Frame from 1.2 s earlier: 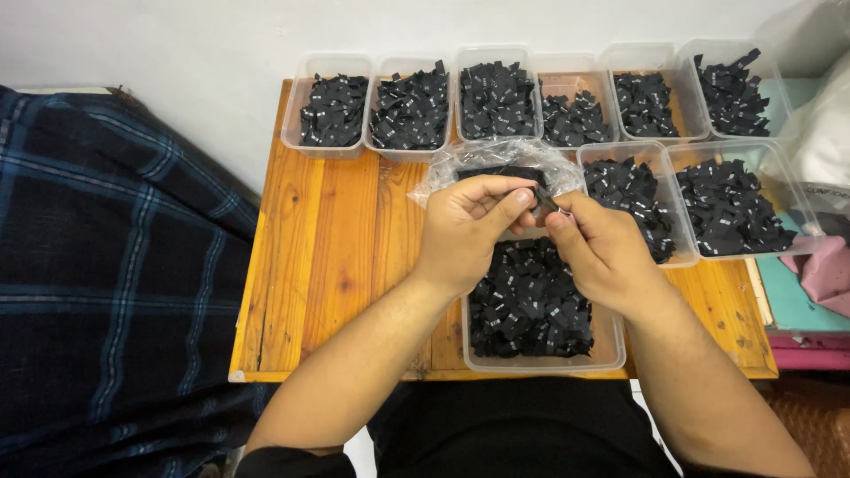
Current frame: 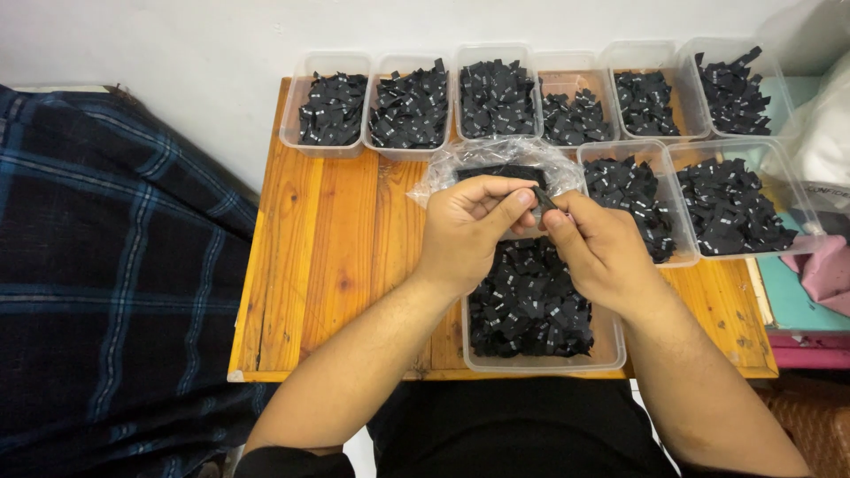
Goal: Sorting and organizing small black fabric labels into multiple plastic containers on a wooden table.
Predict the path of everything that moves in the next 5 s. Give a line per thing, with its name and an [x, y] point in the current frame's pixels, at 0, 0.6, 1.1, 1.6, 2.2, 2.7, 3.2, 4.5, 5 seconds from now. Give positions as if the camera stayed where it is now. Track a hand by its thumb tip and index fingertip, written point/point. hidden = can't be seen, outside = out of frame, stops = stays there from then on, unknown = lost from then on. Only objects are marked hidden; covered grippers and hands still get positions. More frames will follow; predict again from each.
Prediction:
pink-handled thread snips: [551, 206] [590, 174] [598, 175] [606, 202] [596, 180] [595, 181] [608, 201] [592, 260] [615, 242]
small black fabric label: [538, 202] [492, 164] hidden hidden hidden hidden hidden hidden hidden
left hand: [529, 193]/[533, 183] [479, 168]/[493, 153] [469, 167]/[472, 129] [480, 115]/[491, 110] [499, 274]/[520, 272] [494, 278]/[498, 278] [518, 277]/[519, 289] [545, 244]/[545, 248] [549, 257]/[558, 233]
right hand: [554, 205]/[547, 232] [596, 185]/[569, 196] [600, 187]/[573, 194] [582, 197]/[598, 183] [603, 184]/[576, 185] [605, 186]/[575, 186] [580, 213]/[577, 198] [553, 258]/[556, 251] [575, 256]/[573, 240]

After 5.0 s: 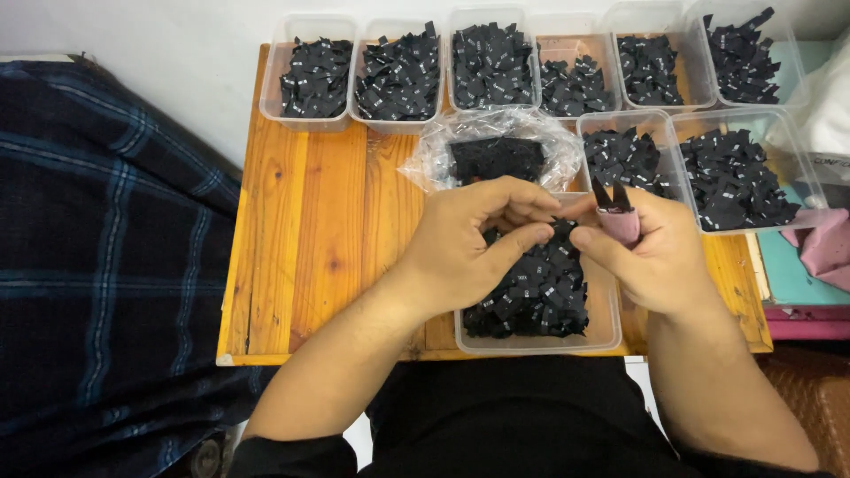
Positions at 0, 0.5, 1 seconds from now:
pink-handled thread snips: [616, 216] [637, 211] [736, 200]
left hand: [547, 233]/[557, 207] [545, 230]/[552, 203] [558, 273]/[572, 270]
right hand: [574, 232]/[571, 215] [588, 218]/[589, 228] [699, 187]/[700, 193]

